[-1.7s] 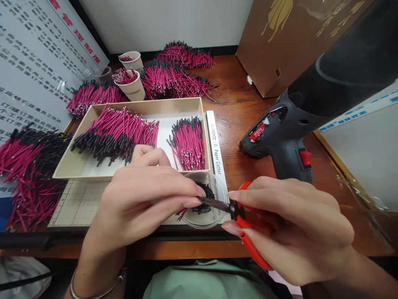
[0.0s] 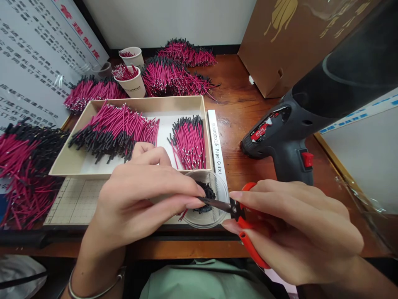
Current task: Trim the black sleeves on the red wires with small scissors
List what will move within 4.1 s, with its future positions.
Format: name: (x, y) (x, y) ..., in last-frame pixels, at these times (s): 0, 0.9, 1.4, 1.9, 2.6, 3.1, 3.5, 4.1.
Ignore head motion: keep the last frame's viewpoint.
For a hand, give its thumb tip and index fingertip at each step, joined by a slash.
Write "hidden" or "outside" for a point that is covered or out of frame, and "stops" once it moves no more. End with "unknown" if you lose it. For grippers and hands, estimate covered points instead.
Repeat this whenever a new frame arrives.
left hand: (206, 199)/(199, 199) (209, 194)/(199, 197) (208, 194)/(197, 195) (208, 196)/(200, 196) (209, 198)/(204, 199) (201, 189)/(205, 200) (206, 194)/(203, 199) (206, 194)/(203, 198)

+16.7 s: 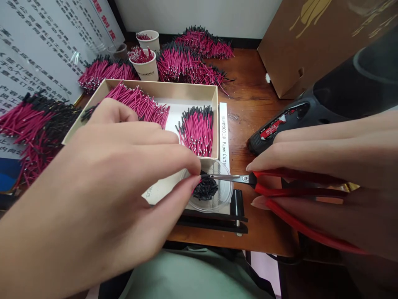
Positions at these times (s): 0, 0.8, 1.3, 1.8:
small red-handled scissors: hidden hidden (308, 194) (307, 206)
black-sleeved wire piece: (205, 175) hidden hidden (227, 177)
left hand: (195, 166)/(198, 184) (187, 166)/(188, 182) (188, 208)/(188, 185) (218, 163)/(223, 195)

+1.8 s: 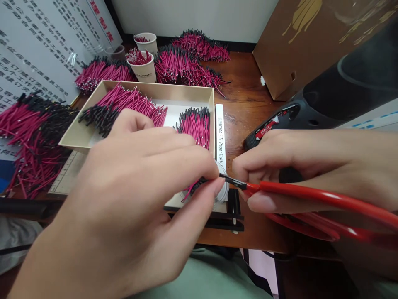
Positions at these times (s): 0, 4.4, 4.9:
black-sleeved wire piece: (221, 175) hidden (213, 173)
left hand: (214, 162)/(219, 192) (201, 157)/(198, 178) (202, 162)/(201, 186)
right hand: (221, 194)/(264, 214) (238, 204)/(262, 212) (240, 203)/(257, 200)

